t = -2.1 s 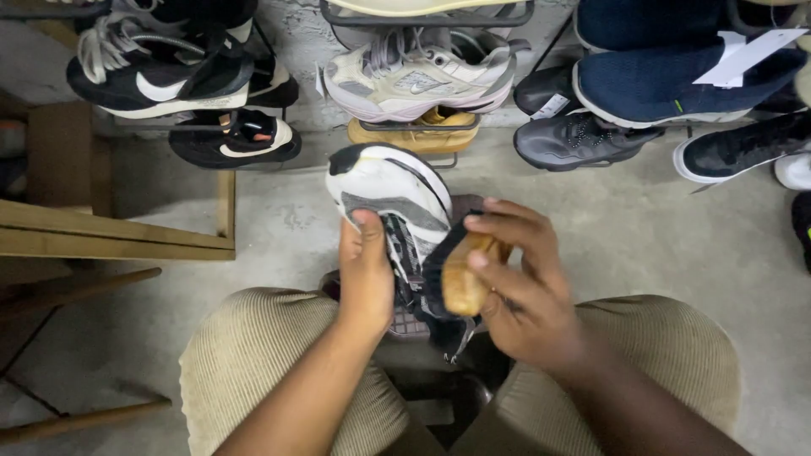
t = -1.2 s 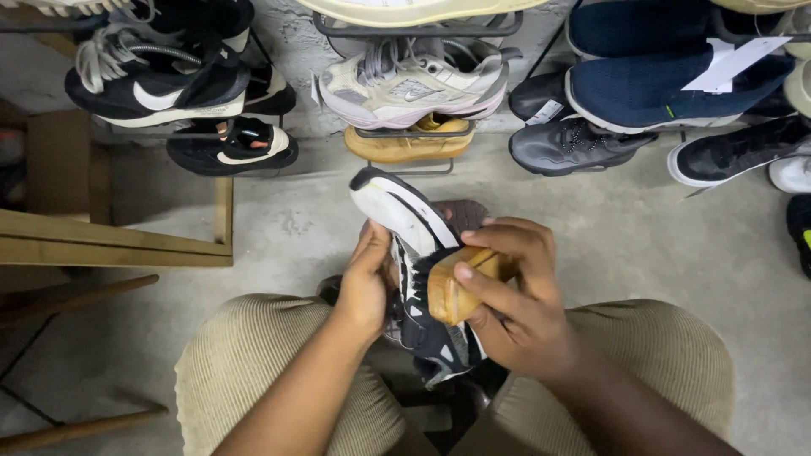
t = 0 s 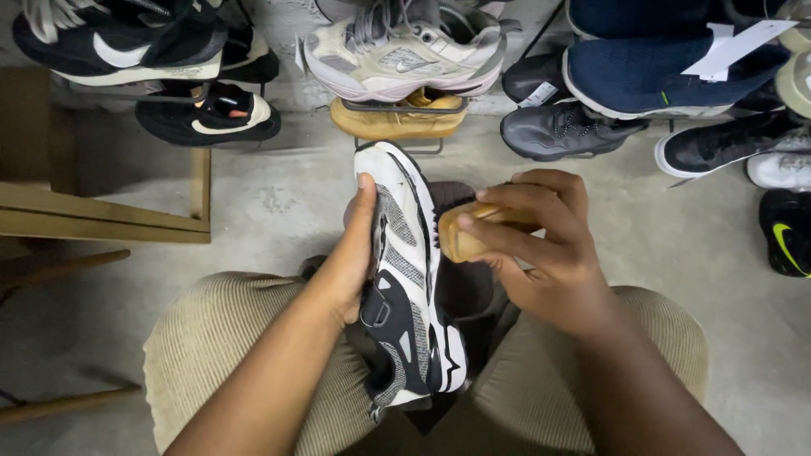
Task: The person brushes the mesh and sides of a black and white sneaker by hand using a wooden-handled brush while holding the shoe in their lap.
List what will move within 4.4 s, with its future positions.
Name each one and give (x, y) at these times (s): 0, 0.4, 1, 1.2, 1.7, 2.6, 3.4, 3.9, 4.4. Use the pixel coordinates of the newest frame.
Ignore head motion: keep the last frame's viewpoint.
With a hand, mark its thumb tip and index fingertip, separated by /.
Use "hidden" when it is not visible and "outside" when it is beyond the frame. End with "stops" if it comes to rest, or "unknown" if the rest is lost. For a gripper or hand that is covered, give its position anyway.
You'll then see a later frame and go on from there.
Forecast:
left hand: (362, 176)/(410, 186) (362, 172)/(423, 190) (377, 186)/(380, 185) (377, 186)/(384, 184) (382, 193)/(395, 184) (397, 201)/(400, 192) (409, 224)/(426, 211) (422, 233)/(424, 217) (408, 213)/(422, 207)
right hand: (466, 240)/(465, 224) (465, 256)/(449, 250) (476, 258)/(469, 236) (470, 258)/(469, 235) (475, 266)/(480, 239) (490, 268)/(478, 239) (489, 271)/(488, 231) (499, 245)/(508, 197) (495, 266)/(490, 221)

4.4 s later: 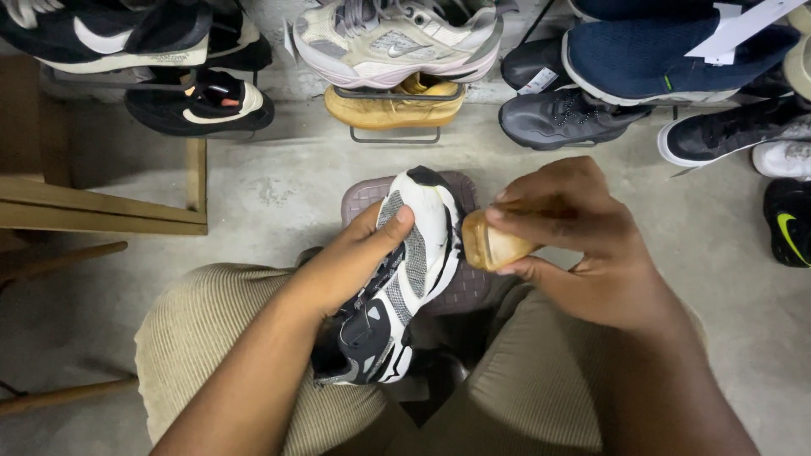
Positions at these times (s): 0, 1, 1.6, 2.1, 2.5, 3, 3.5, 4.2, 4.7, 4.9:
left hand: (410, 209)/(424, 203) (372, 173)/(440, 214) (371, 171)/(439, 202) (352, 164)/(420, 174) (359, 168)/(428, 190) (341, 161)/(394, 170) (355, 171)/(402, 190) (374, 166)/(398, 183) (376, 179)/(391, 185) (393, 185)/(401, 186)
right hand: (500, 265)/(496, 219) (465, 273)/(452, 242) (455, 277)/(448, 232) (429, 273)/(419, 227) (435, 261)/(426, 228) (453, 235)/(457, 185) (442, 267)/(441, 243) (446, 237)/(458, 190) (460, 224)/(468, 173) (444, 268)/(445, 232)

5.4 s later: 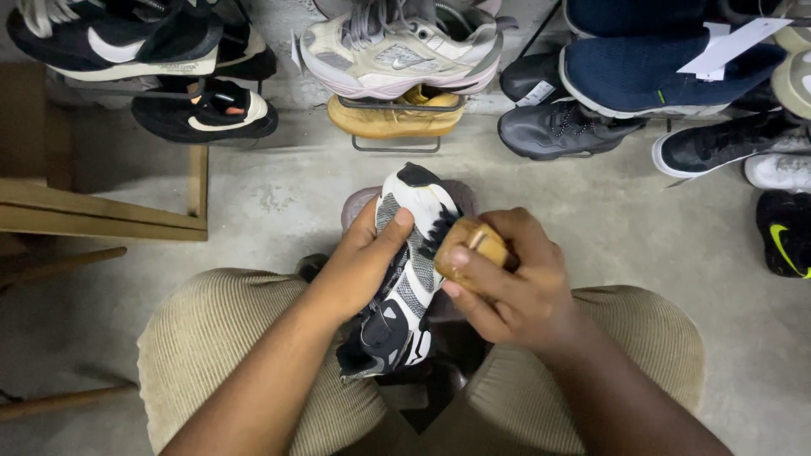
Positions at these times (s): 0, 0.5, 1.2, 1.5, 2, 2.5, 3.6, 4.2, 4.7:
left hand: (416, 208)/(416, 189) (423, 219)/(410, 198) (420, 195)/(407, 206) (407, 179)/(393, 194) (396, 170)/(376, 192) (371, 158)/(360, 185) (395, 192)/(383, 201) (348, 176)/(360, 159) (354, 172)/(403, 179)
right hand: (453, 280)/(449, 249) (472, 244)/(485, 204) (484, 234)/(497, 189) (477, 221)/(482, 175) (472, 230)/(470, 183) (449, 258)/(437, 216) (451, 239)/(443, 197) (462, 252)/(464, 195) (446, 275)/(435, 239)

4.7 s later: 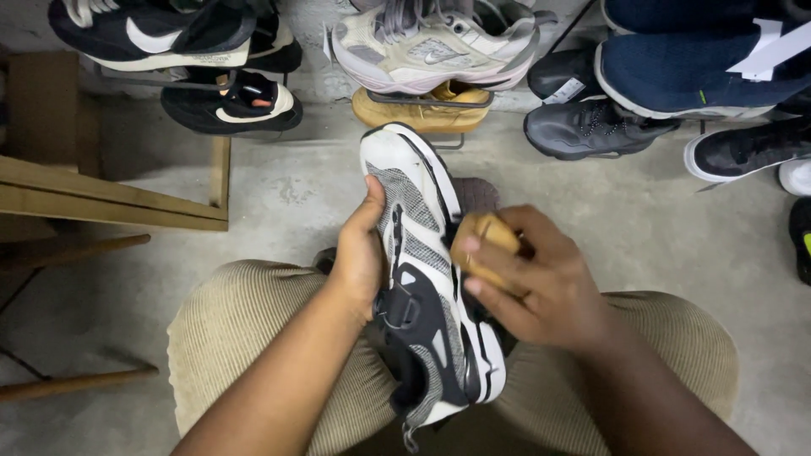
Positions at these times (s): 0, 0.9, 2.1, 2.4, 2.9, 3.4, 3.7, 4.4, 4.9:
left hand: (377, 169)/(424, 177) (402, 175)/(411, 166) (418, 195)/(401, 218) (417, 197)/(402, 216) (428, 206)/(412, 225) (445, 220)/(433, 202) (433, 217)/(432, 209) (403, 189)/(417, 201) (389, 179)/(404, 198)
right hand: (467, 276)/(458, 239) (473, 262)/(471, 227) (488, 227)/(486, 186) (493, 232)/(493, 194) (490, 240)/(492, 209) (502, 247)/(527, 202) (513, 258)/(547, 205) (500, 259)/(578, 205) (498, 221)/(524, 164)

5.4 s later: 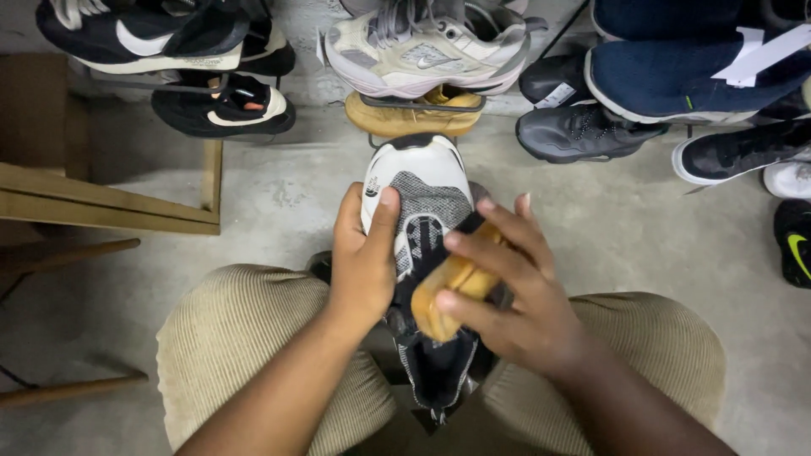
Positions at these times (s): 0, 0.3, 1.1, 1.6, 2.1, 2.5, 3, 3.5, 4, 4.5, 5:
left hand: (395, 185)/(400, 205) (377, 183)/(393, 187) (391, 198)/(391, 197) (406, 203)/(397, 212) (400, 198)/(399, 203) (412, 195)/(410, 210) (403, 189)/(405, 210) (411, 201)/(409, 215) (402, 193)/(412, 209) (411, 208)/(404, 210) (442, 221)/(424, 221)
right hand: (441, 305)/(429, 305) (489, 240)/(506, 189) (489, 225)/(510, 181) (478, 269)/(482, 278) (512, 210)/(511, 185) (485, 233)/(499, 210) (509, 203)/(535, 158) (491, 244)/(491, 248) (530, 197)/(565, 152) (529, 209)/(538, 187) (509, 242)/(527, 242)

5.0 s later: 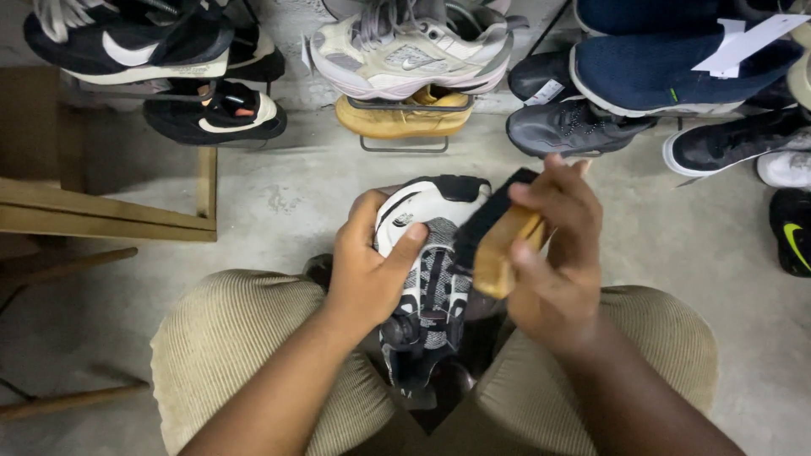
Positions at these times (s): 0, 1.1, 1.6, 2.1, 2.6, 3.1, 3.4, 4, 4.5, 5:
left hand: (425, 220)/(407, 220) (413, 222)/(394, 220) (418, 218)/(415, 193) (363, 203)/(400, 171) (399, 215)/(422, 192) (385, 205)/(410, 202) (380, 207)/(411, 202) (369, 191)/(399, 177) (349, 180)/(406, 183) (353, 182)/(410, 180)
right hand: (492, 239)/(504, 239) (516, 205)/(526, 162) (531, 223)/(564, 181) (514, 211)/(538, 153) (515, 214)/(528, 192) (507, 238)/(511, 217) (505, 221)/(511, 197) (487, 246)/(498, 192) (483, 220)/(483, 180) (430, 298)/(446, 283)

